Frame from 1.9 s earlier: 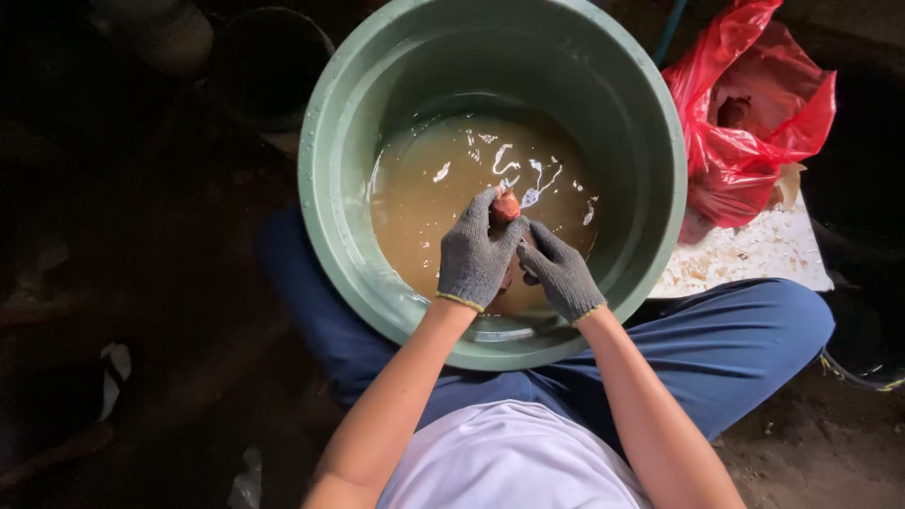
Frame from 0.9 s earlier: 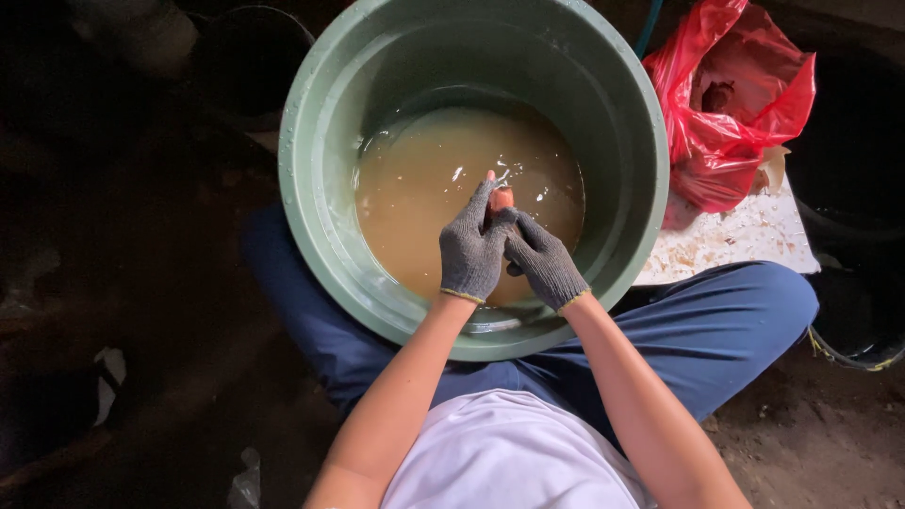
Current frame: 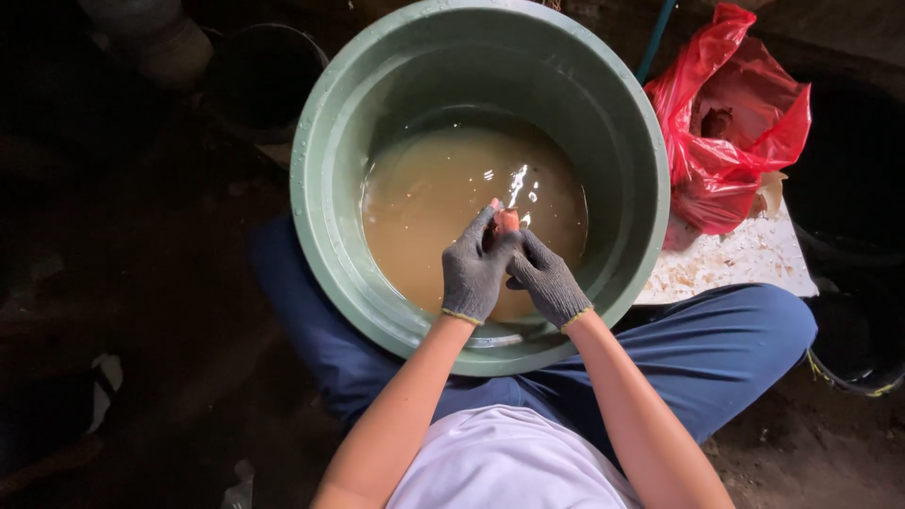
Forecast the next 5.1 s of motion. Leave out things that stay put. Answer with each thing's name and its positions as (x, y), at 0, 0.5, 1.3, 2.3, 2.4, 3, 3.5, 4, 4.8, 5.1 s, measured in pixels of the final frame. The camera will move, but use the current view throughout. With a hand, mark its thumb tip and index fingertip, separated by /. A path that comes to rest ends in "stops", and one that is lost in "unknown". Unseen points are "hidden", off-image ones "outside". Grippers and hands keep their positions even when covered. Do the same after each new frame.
reddish-orange root-like stick: (505, 229) (500, 239) (509, 252) (517, 234) (518, 234) (516, 250) (512, 241) (505, 243) (506, 237) (512, 240)
left hand: (516, 227)/(495, 201) (515, 238)/(494, 214) (488, 238)/(494, 222) (527, 237)/(514, 216) (523, 237)/(513, 213) (502, 234)/(511, 232) (521, 241)/(517, 225) (533, 251)/(508, 224) (519, 233)/(511, 222) (511, 234)/(514, 223)
right hand: (507, 249)/(506, 236) (505, 254)/(508, 231) (529, 238)/(529, 215) (527, 233)/(529, 213) (527, 235)/(528, 216) (535, 237)/(533, 217) (526, 238)/(525, 220) stops

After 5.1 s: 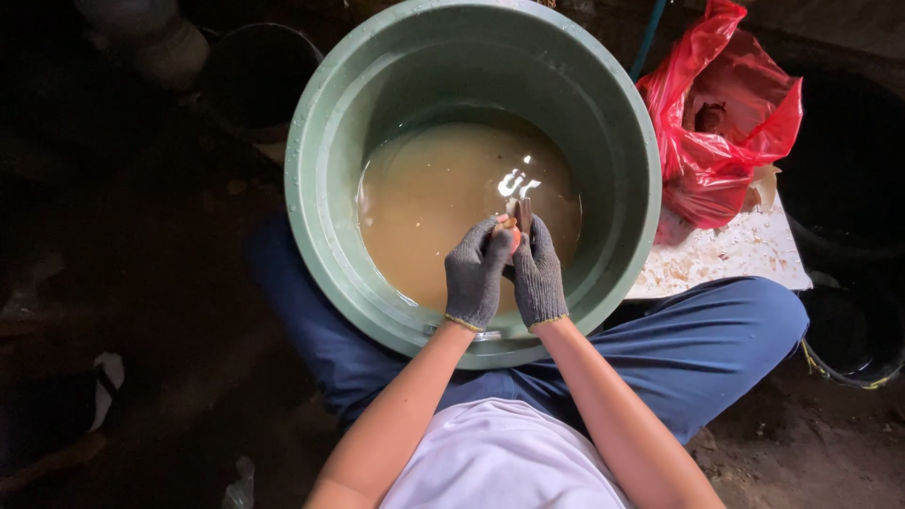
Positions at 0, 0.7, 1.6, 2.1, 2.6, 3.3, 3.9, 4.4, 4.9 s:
reddish-orange root-like stick: (506, 236) (511, 236) (503, 238) (488, 230) (511, 191) (511, 213) (500, 206) (494, 210) (477, 225)
small scrubbing brush: (522, 218) (524, 218) (520, 218) (531, 224) (572, 222) (584, 221) (583, 220) (581, 219) (520, 225)
left hand: (505, 230)/(508, 219) (509, 233)/(509, 221) (531, 250)/(507, 217) (515, 232)/(492, 232) (529, 210)/(504, 190) (486, 222)/(475, 223) (450, 236)/(442, 239) (466, 233)/(450, 220) (459, 218)/(457, 219)
right hand: (517, 231)/(518, 212) (520, 232)/(521, 213) (515, 232)/(517, 211) (532, 231)/(534, 215) (576, 225)/(580, 210) (590, 223)/(585, 210) (592, 224)/(586, 212) (587, 221)/(585, 211) (507, 235)/(521, 218)

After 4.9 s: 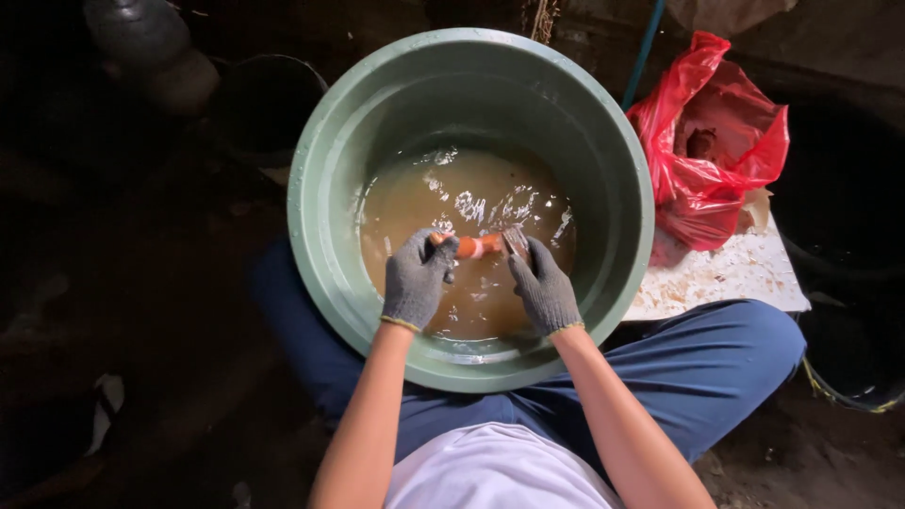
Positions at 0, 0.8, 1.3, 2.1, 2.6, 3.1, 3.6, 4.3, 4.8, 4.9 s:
reddish-orange root-like stick: (472, 247) (466, 253) (457, 255) (480, 250) (472, 250) (459, 246) (455, 256) (449, 257) (435, 262) (436, 261)
small scrubbing brush: (516, 247) (494, 243) (467, 251) (505, 231) (498, 243) (487, 250) (491, 254) (495, 259) (513, 248) (513, 255)
left hand: (455, 241)/(453, 242) (442, 251)/(445, 258) (448, 259)/(451, 263) (464, 259)/(456, 249) (454, 260)/(448, 247) (433, 251)/(436, 232) (472, 262)/(447, 250) (462, 257)/(437, 245) (455, 257)/(423, 260) (447, 251)/(416, 264)
right hand: (503, 257)/(518, 240) (485, 257)/(502, 235) (467, 268)/(469, 244) (499, 243)/(510, 226) (493, 253)/(507, 236) (480, 255)/(486, 247) (485, 266)/(496, 252) (495, 269)/(509, 255) (509, 261)/(525, 247) (511, 258)/(525, 257)

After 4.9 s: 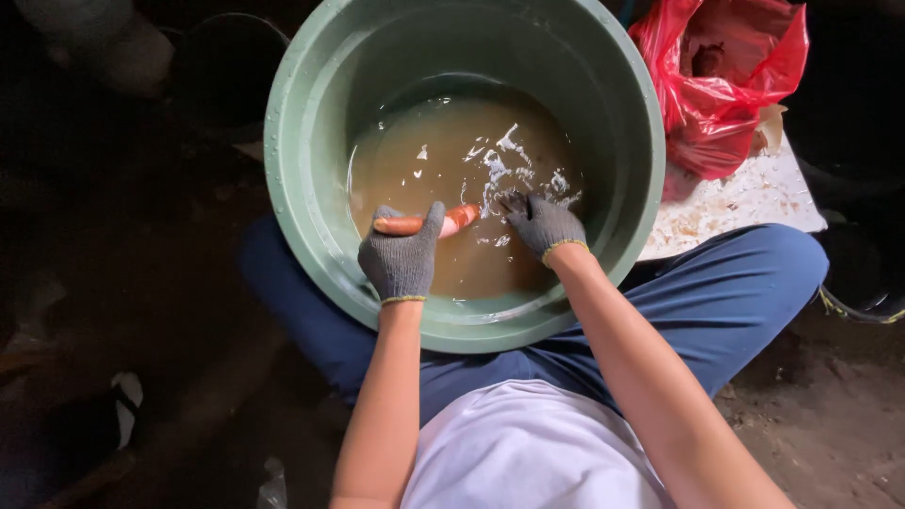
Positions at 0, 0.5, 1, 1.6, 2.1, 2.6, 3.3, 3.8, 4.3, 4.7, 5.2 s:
reddish-orange root-like stick: (431, 223) (420, 228) (430, 221) (432, 217) (433, 218) (432, 223) (435, 220) (451, 216) (453, 215) (453, 227) (455, 229)
small scrubbing brush: (512, 206) (482, 220) (501, 197) (483, 197) (473, 204) (463, 211) (472, 204) (507, 189) (513, 203) (476, 196) (483, 194)
left hand: (441, 212)/(410, 229) (426, 198)/(414, 223) (441, 201)/(421, 214) (451, 206)/(426, 206) (461, 212)/(435, 214) (467, 216)/(438, 217) (467, 220)/(437, 213) (453, 230)/(430, 217) (464, 235)/(452, 216) (469, 237)/(469, 231) (455, 258)/(462, 258)
right hand: (510, 211)/(525, 208) (480, 236)/(493, 226) (494, 213)/(512, 207) (484, 215)/(490, 197) (474, 224)/(478, 200) (462, 234)/(460, 205) (472, 228)/(481, 200) (507, 205)/(524, 201) (512, 221)/(527, 201) (476, 216)/(482, 197) (480, 208)/(489, 194)

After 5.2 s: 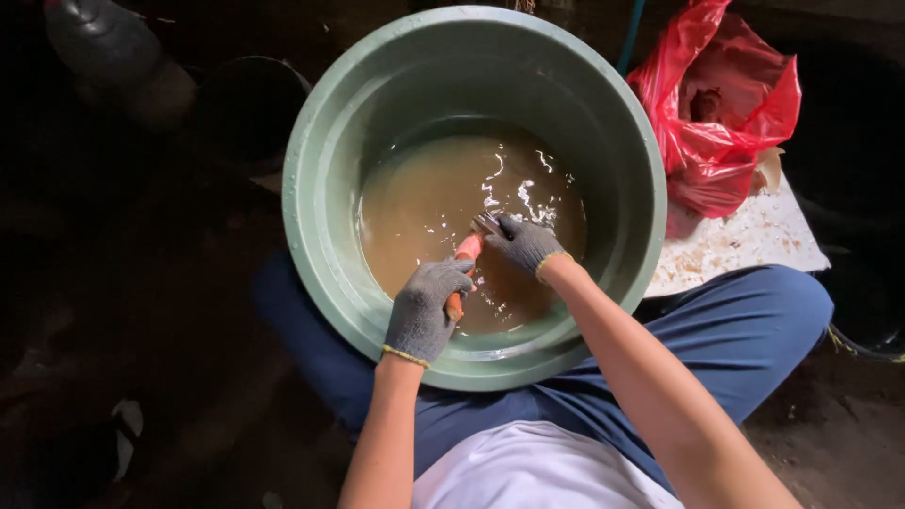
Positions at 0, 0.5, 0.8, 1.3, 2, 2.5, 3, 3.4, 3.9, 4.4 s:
reddish-orange root-like stick: (464, 263) (459, 271) (465, 269) (469, 276) (463, 282) (461, 283) (464, 282) (467, 270) stops
small scrubbing brush: (489, 228) (473, 231) (480, 223) (487, 212) (474, 239) (472, 243) (478, 240) (506, 202) (479, 234) (479, 234)
left hand: (463, 291)/(471, 291) (462, 312)/(467, 294) (470, 314)/(478, 297) (492, 318)/(489, 310) (492, 323)/(477, 325) (490, 328)/(472, 309) (490, 326)/(474, 314) (467, 317)/(472, 309) (494, 320)/(481, 306) (485, 317)/(472, 306)
right hand: (487, 241)/(495, 228) (476, 251)/(478, 228) (485, 233)/(490, 221) (485, 222)/(500, 207) (481, 256)/(481, 234) (477, 258)/(473, 236) (489, 249)/(487, 236) (496, 209)/(512, 205) (486, 247)/(486, 226) (487, 250)/(486, 225)

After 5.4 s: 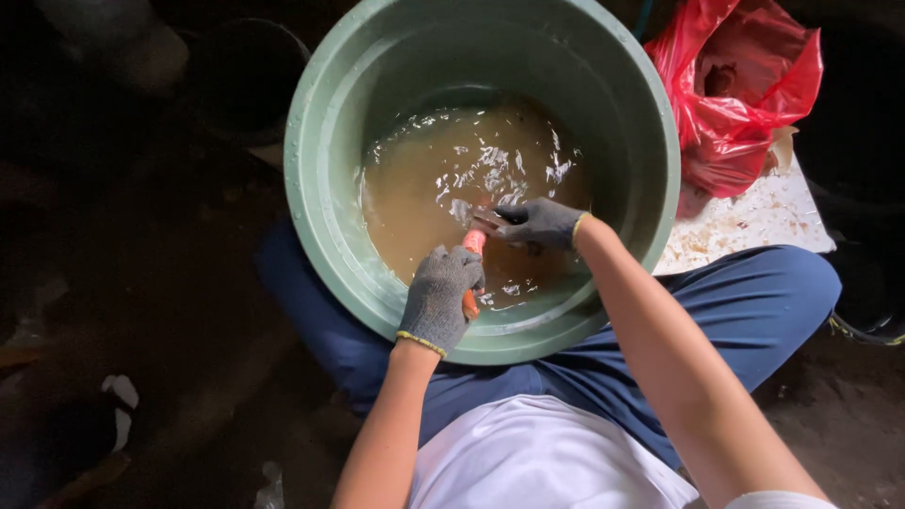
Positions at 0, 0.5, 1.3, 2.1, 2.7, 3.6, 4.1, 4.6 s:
reddish-orange root-like stick: (472, 254) (479, 249) (473, 240) (463, 238) (457, 244) (473, 239) (476, 236) (495, 231)
small scrubbing brush: (486, 221) (505, 200) (524, 188) (499, 204) (490, 215) (493, 204) (492, 218) (524, 182)
left hand: (497, 299)/(481, 289) (499, 298)/(489, 281) (484, 272)/(463, 246) (470, 251)/(452, 258) (465, 251)/(446, 253) (485, 265)/(468, 247) (491, 260)/(467, 241) (487, 248)/(462, 223)
right hand: (495, 242)/(497, 231) (501, 212)/(515, 204) (513, 200)/(531, 187) (491, 223)/(505, 213) (490, 232)/(490, 204) (495, 223)/(498, 199) (502, 242)/(491, 210) (520, 203)/(534, 180)

